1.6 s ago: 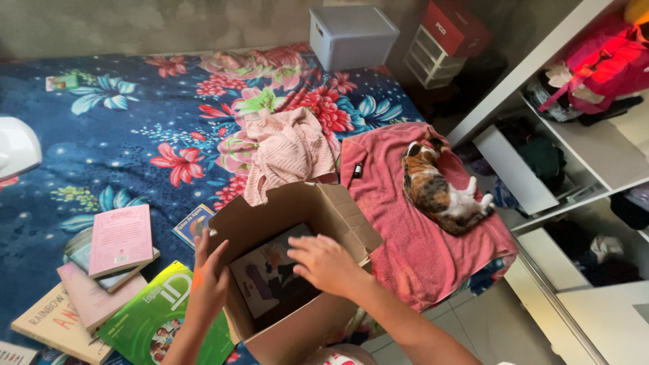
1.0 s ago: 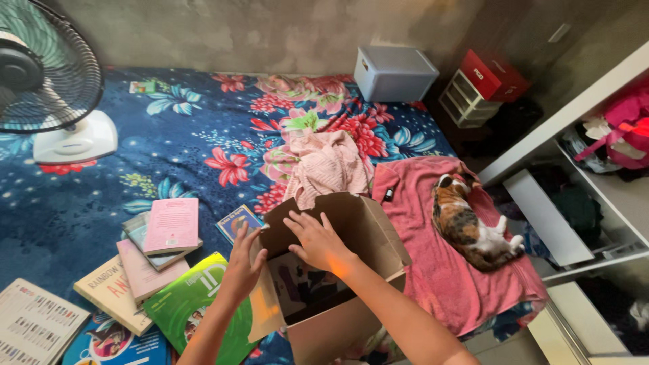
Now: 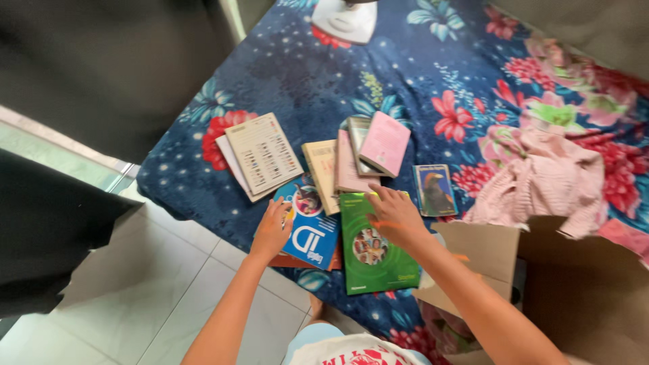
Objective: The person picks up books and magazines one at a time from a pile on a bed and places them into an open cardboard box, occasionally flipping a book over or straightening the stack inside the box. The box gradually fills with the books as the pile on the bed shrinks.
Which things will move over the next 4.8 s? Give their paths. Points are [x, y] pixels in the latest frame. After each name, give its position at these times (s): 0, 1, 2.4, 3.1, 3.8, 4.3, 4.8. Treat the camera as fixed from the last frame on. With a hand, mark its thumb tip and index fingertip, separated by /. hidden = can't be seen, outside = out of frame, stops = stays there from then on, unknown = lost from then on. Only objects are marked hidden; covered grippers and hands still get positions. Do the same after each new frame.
white Prepara book with red label: [264, 153] [269, 161] [332, 172] [469, 227] [546, 271] [536, 260] [558, 285]
left hand: [295, 217]/[293, 198] [261, 180]/[247, 174] [312, 176]/[300, 164] [469, 232]/[457, 204] [558, 277]/[540, 248] [536, 273]/[530, 262] [527, 262]/[562, 259]
right hand: [369, 217]/[367, 195] [288, 183]/[295, 161] [353, 183]/[350, 172] [521, 256]/[519, 240] [619, 354]/[613, 324] outside/[635, 325] outside

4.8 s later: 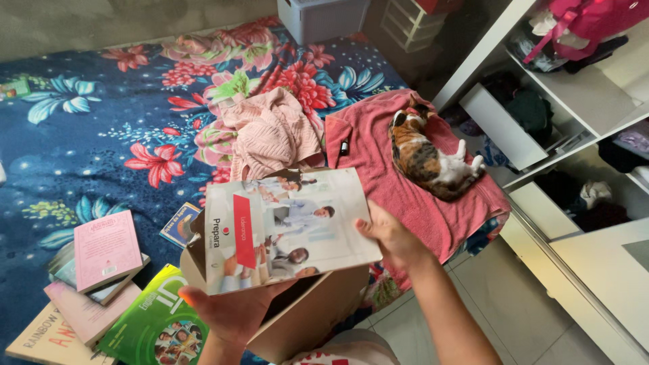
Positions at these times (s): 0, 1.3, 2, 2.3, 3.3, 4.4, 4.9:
open cardboard box: [294, 299] [294, 299] [279, 269] [282, 261] [276, 234] [290, 256] [290, 262]
white Prepara book with red label: [289, 229] [293, 237] [267, 224] [249, 239] [275, 253] [273, 260] [275, 264]
left hand: [181, 290]/[236, 234] [219, 239]/[246, 232] [206, 275]/[194, 251] [228, 284]/[199, 250] [223, 281]/[200, 246] [223, 285]/[197, 246] [221, 277]/[198, 240]
right hand: [357, 219]/[342, 198] [326, 249]/[300, 231] [320, 216]/[282, 208] [309, 230]/[274, 223] [295, 263]/[258, 248] [298, 276]/[278, 254] [308, 257]/[303, 245]

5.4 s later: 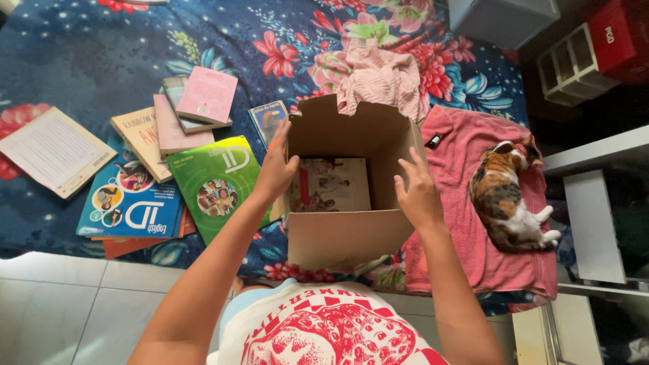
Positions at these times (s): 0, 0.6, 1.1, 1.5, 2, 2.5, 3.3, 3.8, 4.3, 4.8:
open cardboard box: [350, 182] [346, 185] [343, 181] [339, 177] [339, 177] [335, 178] [331, 165] [335, 161] stops
dark Prepara Excel book: [57, 152] [57, 152] [57, 152] [57, 152] [57, 152] [57, 152] [57, 152] [48, 146] [66, 155] [43, 112]
left hand: [296, 155]/[290, 116] [312, 150]/[328, 120] [287, 146]/[288, 101] [281, 148]/[282, 106] [281, 155]/[280, 113] [293, 158]/[287, 120] [222, 184]/[228, 172] [69, 179]/[58, 167] [52, 173]/[53, 181] [78, 135]/[62, 130]
right hand: [395, 177]/[401, 159] [388, 163]/[394, 127] [404, 162]/[409, 121] [397, 164]/[410, 124] [393, 163]/[405, 150] [401, 169]/[413, 142] [290, 150]/[306, 121] [196, 159]/[185, 133] [88, 174]/[76, 149] [40, 132]/[55, 135]

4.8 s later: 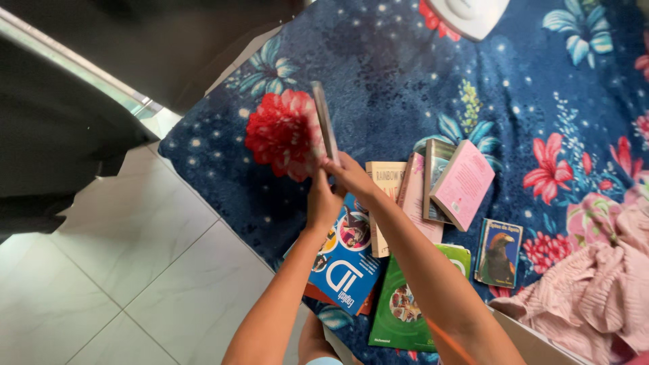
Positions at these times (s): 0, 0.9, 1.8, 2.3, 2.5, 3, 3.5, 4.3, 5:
open cardboard box: [542, 347] [542, 347] [542, 347] [542, 347] [542, 347] outside outside outside outside
dark Prepara Excel book: [326, 127] [427, 249] outside outside outside [498, 347] [471, 327] [460, 318] [467, 331]
left hand: [346, 177]/[332, 159] [432, 282]/[423, 247] outside outside outside outside outside outside outside
right hand: [319, 156]/[319, 151] [492, 328]/[484, 299] outside outside outside outside/[546, 335] [524, 328]/[517, 306] outside/[465, 342] outside/[471, 339]

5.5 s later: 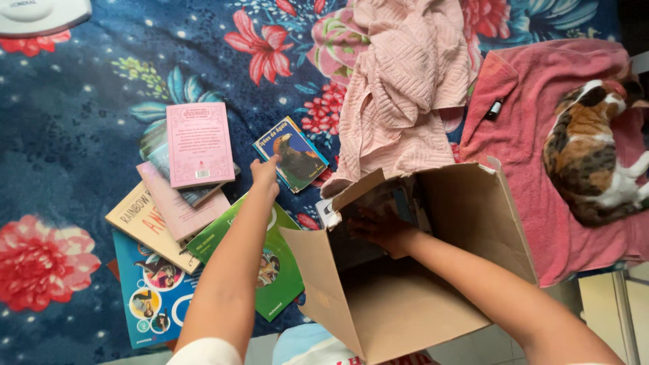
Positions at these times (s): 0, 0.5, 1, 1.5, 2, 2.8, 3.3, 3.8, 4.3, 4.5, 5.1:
open cardboard box: [421, 259] [415, 255] [404, 244] [404, 244] [404, 244] [404, 244] [410, 235] [417, 237] [419, 242] [420, 243] [427, 254]
dark Prepara Excel book: [373, 218] [376, 217] [385, 263] stops
bunch of small books with eagle cover: [291, 154] [291, 148] [256, 138] [402, 244] [458, 278] [442, 296] [400, 281] [392, 261] [394, 259] [394, 257] [404, 270]
left hand: [280, 149]/[260, 152] [287, 148]/[282, 143] [241, 149]/[235, 134] [372, 243]/[358, 209] [391, 263]/[375, 226] [384, 288]/[375, 253] [372, 278]/[366, 247] [375, 279]/[378, 253] [376, 280]/[381, 258] stops
right hand: [387, 250]/[347, 233] [388, 253]/[349, 235] [377, 236]/[366, 220] [443, 254]/[414, 203] [468, 266]/[458, 232] [447, 251]/[435, 230] [427, 258]/[414, 251] [408, 245]/[402, 243] [413, 239]/[409, 238] [418, 234]/[417, 234] [424, 238]/[423, 225]

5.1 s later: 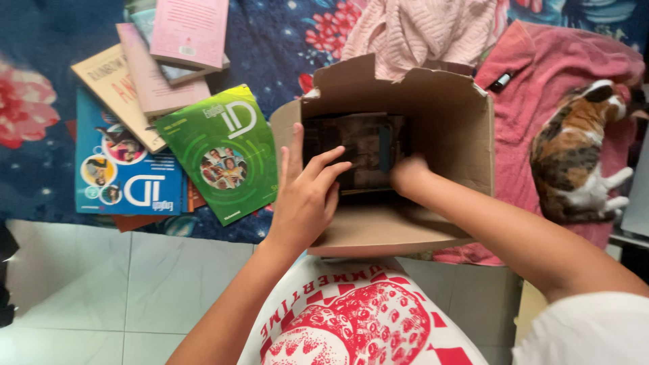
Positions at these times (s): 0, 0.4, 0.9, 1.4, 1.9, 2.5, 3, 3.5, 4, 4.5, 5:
open cardboard box: [390, 160] [385, 182] stops
bunch of small books with eagle cover: [365, 193] [365, 193] [365, 193] [365, 193] [355, 193] [372, 181] [496, 179] [499, 181] [443, 202] [592, 183] [550, 153]
green English ID book: [220, 156] [220, 156] [229, 155] [223, 158] [87, 133] [314, 52] [474, 133] [497, 153] [440, 170] [427, 197] [376, 217]
left hand: [334, 185]/[348, 167] [290, 173]/[284, 143] [210, 174]/[198, 167] [220, 174]/[224, 169] [77, 246]/[76, 237] [239, 202]/[236, 193] [344, 183]/[345, 171] [422, 105]/[428, 42] [406, 190]/[396, 174] [398, 220]/[395, 205] [380, 244]/[384, 236]
right hand: [395, 191]/[398, 180] [402, 214]/[403, 199] [407, 254]/[409, 227] [410, 220]/[411, 202] [382, 207]/[383, 190] [412, 189]/[405, 177] [526, 193]/[533, 176] [526, 195]/[528, 169] [493, 216]/[489, 191] [616, 205]/[608, 187] [574, 165]/[586, 137]

